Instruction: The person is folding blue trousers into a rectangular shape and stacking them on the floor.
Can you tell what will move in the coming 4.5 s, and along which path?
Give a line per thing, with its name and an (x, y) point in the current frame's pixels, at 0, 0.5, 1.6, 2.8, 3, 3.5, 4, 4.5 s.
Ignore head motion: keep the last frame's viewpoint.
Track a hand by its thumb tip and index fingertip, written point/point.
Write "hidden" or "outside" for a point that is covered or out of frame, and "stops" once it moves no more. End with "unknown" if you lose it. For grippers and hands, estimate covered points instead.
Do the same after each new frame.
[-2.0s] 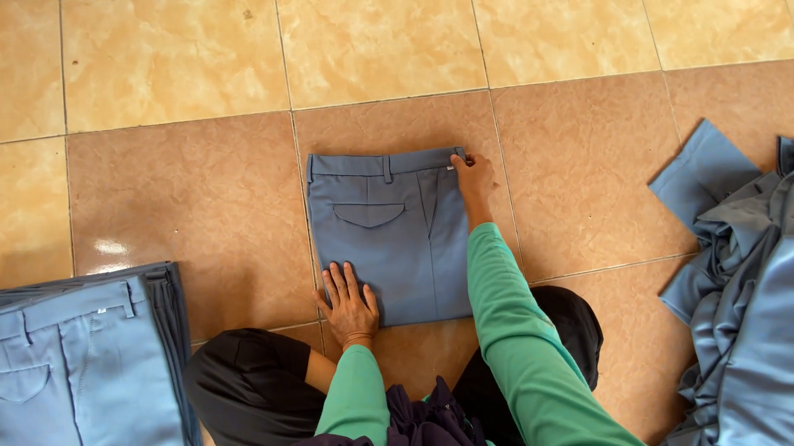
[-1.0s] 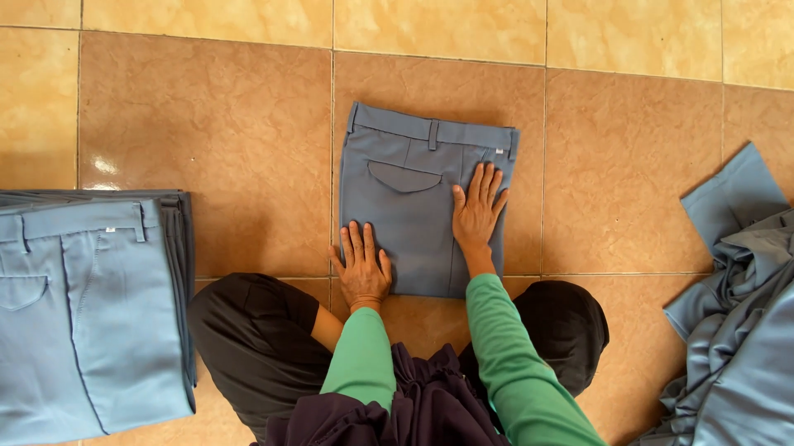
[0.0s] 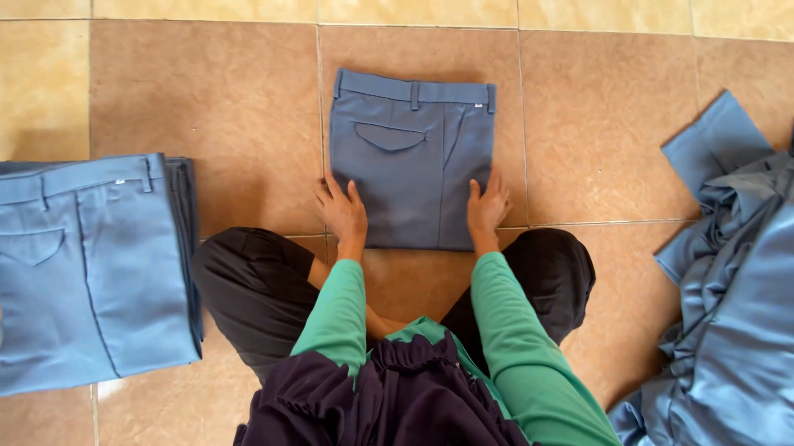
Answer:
blue trousers: (412, 164) (417, 176) (25, 218) (215, 173) hidden hidden hidden hidden
blue trousers: (751, 334) (751, 334) (751, 334) (751, 334) (751, 334) (695, 342) (707, 348) (632, 261)
left hand: (351, 183)/(325, 171) (359, 180)/(339, 184) outside (248, 163)/(218, 138) (427, 183)/(432, 167) (559, 363)/(555, 332) (591, 335)/(596, 320) (554, 171)/(553, 146)
right hand: (470, 182)/(492, 163) (466, 185)/(485, 183) (176, 222)/(185, 191) (457, 229)/(455, 216) (610, 300)/(627, 295) (608, 342)/(613, 339) (783, 289)/outside (751, 235)/(759, 225)

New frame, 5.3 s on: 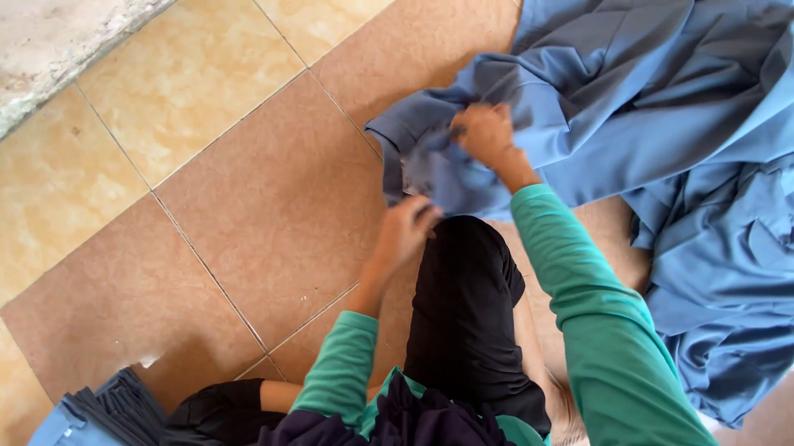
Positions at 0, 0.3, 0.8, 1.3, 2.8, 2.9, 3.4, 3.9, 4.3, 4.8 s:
blue trousers: (583, 118) (451, 154) (358, 203) (270, 241) (263, 233) (265, 233) (219, 228) (260, 224) (276, 210) (277, 227)
left hand: (435, 212)/(432, 210) (260, 202)/(265, 200) (258, 298)/(238, 309) (96, 366)/(48, 399) (303, 252)/(291, 239) (300, 255)/(290, 241) (225, 275)/(218, 270) (300, 239)/(294, 222) (260, 217)/(256, 206) (279, 277)/(281, 268)
right hand: (457, 134)/(458, 128) (426, 25)/(443, 21) (319, 308)/(300, 300) (337, 276)/(318, 256) (476, 117)/(472, 89) (477, 122)/(479, 88) (524, 57)/(513, 43) (534, 84)/(522, 74) (438, 50)/(451, 43) (552, 93)/(571, 79)

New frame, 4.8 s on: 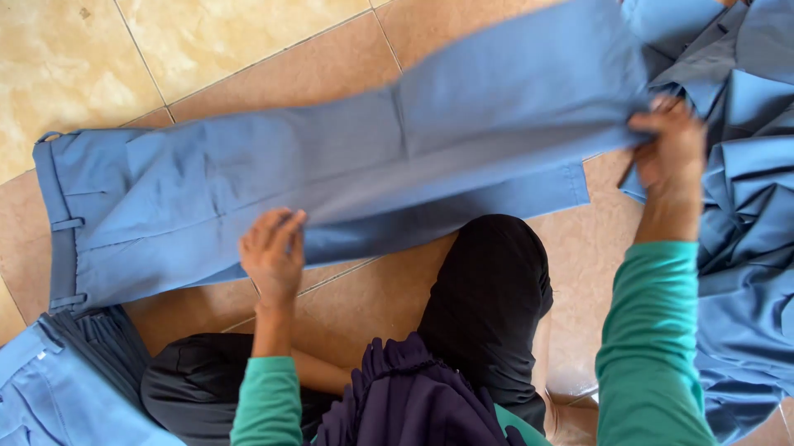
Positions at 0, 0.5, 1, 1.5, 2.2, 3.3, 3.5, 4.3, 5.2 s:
blue trousers: (335, 173) (323, 196) (328, 158) (339, 158) (346, 165) (270, 190) stops
left hand: (299, 223)/(306, 215) (361, 257)/(363, 242) (335, 208)/(334, 188) (352, 222)/(359, 212) (460, 225)/(461, 185) (325, 235)/(309, 237) (304, 239)/(298, 241) (184, 275)/(192, 283) (314, 232)/(302, 215)
right hand: (628, 120)/(652, 112) (563, 159)/(588, 155) (595, 61)/(620, 24) (606, 121)/(615, 96) (576, 70)/outside (445, 173)/(458, 164) (452, 175)/(473, 159) (441, 212)/(428, 195) (444, 194)/(460, 184)

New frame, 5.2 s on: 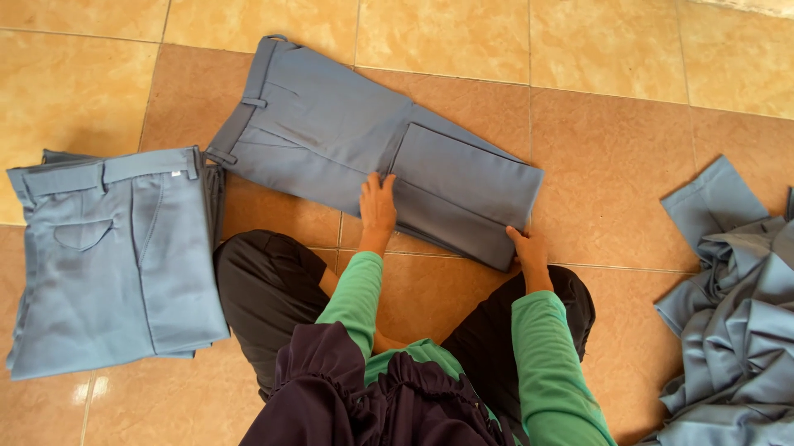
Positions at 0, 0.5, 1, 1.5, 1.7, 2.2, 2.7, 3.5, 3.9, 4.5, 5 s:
blue trousers: (378, 149) (437, 172) (409, 174) (419, 179) (422, 177) (424, 201) (361, 218) (411, 192) (417, 187) stops
left hand: (391, 198)/(393, 178) (447, 262)/(446, 226) (451, 265)/(446, 273) (349, 182)/(336, 171) (341, 179)/(333, 174) (353, 224)/(337, 212) (365, 217)/(347, 185) (336, 220)/(328, 209) (341, 215)/(334, 214) (345, 216)/(333, 219) (345, 212)/(339, 215)
right hand: (508, 228)/(519, 230) (582, 198)/(592, 195) (392, 186)/(400, 176) (421, 245)/(433, 225) (413, 256)/(429, 231) (403, 282)/(425, 239) (428, 287)/(424, 261) (468, 248)/(483, 230) (474, 240)/(486, 231) (479, 240)/(482, 241) (479, 229)/(482, 232)

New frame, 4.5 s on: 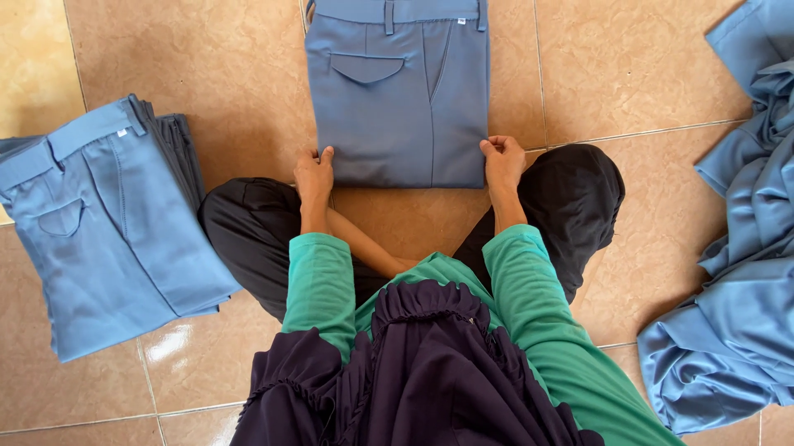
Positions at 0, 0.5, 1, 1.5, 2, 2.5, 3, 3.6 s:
left hand: (328, 149)/(318, 154) (329, 144)/(325, 148) (331, 142)/(327, 148) (331, 143)/(318, 142) (390, 158)/(375, 131) (388, 160)/(374, 132) (385, 155)/(377, 126) (390, 153)/(382, 123)
right hand: (484, 142)/(489, 141) (482, 129)/(487, 132) (491, 100)/(494, 101) (487, 104)/(490, 104) (427, 124)/(448, 94) (444, 72)/(469, 45) (443, 46)/(467, 12) (427, 23)/outside

